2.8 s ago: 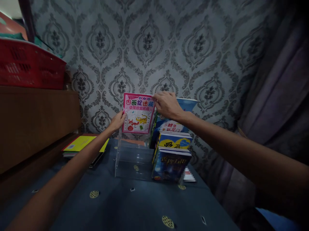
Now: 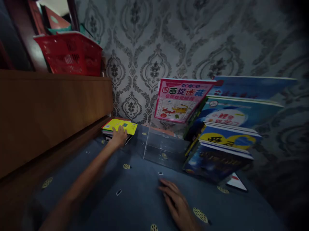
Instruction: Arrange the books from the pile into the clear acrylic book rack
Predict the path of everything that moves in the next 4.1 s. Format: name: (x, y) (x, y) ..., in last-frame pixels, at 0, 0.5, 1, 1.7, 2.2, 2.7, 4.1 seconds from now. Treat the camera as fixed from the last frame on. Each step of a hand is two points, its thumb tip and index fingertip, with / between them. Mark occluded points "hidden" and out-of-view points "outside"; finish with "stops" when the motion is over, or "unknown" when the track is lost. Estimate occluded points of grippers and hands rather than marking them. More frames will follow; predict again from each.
yellow workbook: (120, 126) (118, 129) (113, 154) (138, 205) (141, 203) (141, 200) (141, 203)
left hand: (129, 138)/(129, 131) (122, 138)/(125, 136) (107, 172)/(113, 168) outside/(148, 229) (128, 171)/(133, 166) (128, 171)/(133, 166) (113, 201)/(119, 192)
right hand: (164, 194)/(158, 189) (166, 194)/(159, 189) (160, 193)/(154, 189) (149, 207)/(142, 194) (143, 205)/(136, 190) (140, 194)/(142, 177) (161, 202)/(160, 185)

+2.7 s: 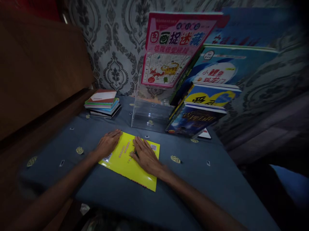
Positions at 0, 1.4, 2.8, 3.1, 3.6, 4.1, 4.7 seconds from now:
yellow workbook: (130, 158) (130, 160) (132, 167) (131, 165) (136, 164) (141, 169) (140, 166)
left hand: (118, 138)/(123, 134) (105, 163)/(111, 156) (100, 169)/(105, 164) (102, 172)/(107, 164) (150, 217)/(157, 203) (124, 158)/(130, 151) (126, 155)/(129, 145)
right hand: (130, 154)/(132, 141) (147, 156)/(147, 145) (120, 147)/(116, 139) (139, 156)/(134, 147) (145, 159)/(139, 150) (134, 174)/(126, 163) (152, 170)/(151, 152)

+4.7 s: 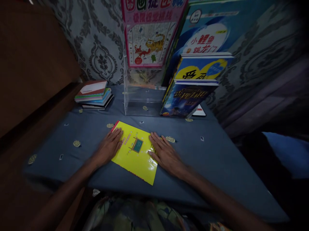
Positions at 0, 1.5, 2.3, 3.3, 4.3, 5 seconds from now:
yellow workbook: (135, 149) (139, 146) (141, 147) stops
left hand: (121, 142)/(124, 132) (108, 113)/(112, 112) (125, 131)/(128, 124) (126, 132)/(128, 125) (146, 140)/(149, 130) (160, 185)/(172, 179)
right hand: (148, 152)/(146, 136) (159, 159)/(158, 162) (132, 137)/(129, 129) (153, 129)/(148, 122) (152, 125)/(148, 120) (151, 126)/(148, 120)

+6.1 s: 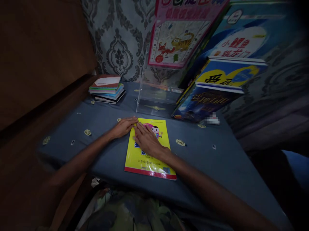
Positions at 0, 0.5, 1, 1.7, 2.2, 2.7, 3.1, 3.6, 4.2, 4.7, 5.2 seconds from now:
yellow workbook: (151, 145) (150, 146) (148, 145) (128, 139) (127, 138) (129, 139) (131, 141) (137, 137) (138, 135) (137, 135) (136, 137)
left hand: (134, 125)/(139, 122) (134, 125)/(139, 123) (134, 125)/(139, 123) (152, 144)/(149, 135) (149, 142)/(147, 145) (149, 141)/(149, 144) (126, 130)/(127, 126) (129, 127)/(127, 125) (134, 122)/(134, 119) (133, 122)/(134, 118) (138, 132)/(139, 127)
right hand: (133, 137)/(133, 127) (125, 172)/(125, 152) (158, 175)/(161, 155) (133, 185)/(126, 173) (175, 139)/(167, 138) (169, 141)/(162, 138) (158, 147)/(152, 141) (156, 133)/(153, 126) (150, 123)/(150, 117) (147, 158)/(153, 137) (147, 165)/(153, 143)

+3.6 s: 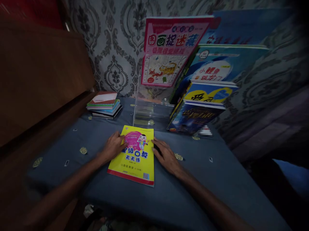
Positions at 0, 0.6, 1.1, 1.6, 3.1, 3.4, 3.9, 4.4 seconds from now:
left hand: (126, 143)/(124, 141) (131, 137)/(131, 134) (130, 137)/(131, 133) (135, 148)/(136, 142) (142, 161)/(148, 155) (133, 138)/(135, 130) (132, 136)/(131, 128) (130, 136)/(128, 128)
right hand: (153, 149)/(150, 141) (147, 137)/(146, 131) (146, 176)/(150, 152) (146, 185)/(150, 159) (146, 152)/(140, 144) (147, 138)/(145, 130) (147, 142)/(146, 133) (146, 171)/(146, 147)

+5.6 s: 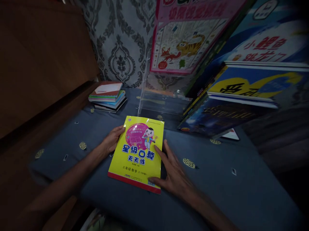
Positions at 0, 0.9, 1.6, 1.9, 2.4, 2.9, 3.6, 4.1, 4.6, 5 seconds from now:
yellow workbook: (139, 151) (142, 155) (160, 152) (147, 170) (148, 168) (147, 167) (146, 168) (146, 170) (144, 169) (151, 168)
right hand: (150, 177)/(154, 146) (161, 170)/(153, 147) (181, 158)/(168, 153) (175, 169)/(162, 169) (134, 150)/(127, 138) (160, 158)/(159, 141) (158, 178)/(160, 150) (158, 177)/(158, 153) (160, 178)/(155, 160) (173, 177)/(162, 163)

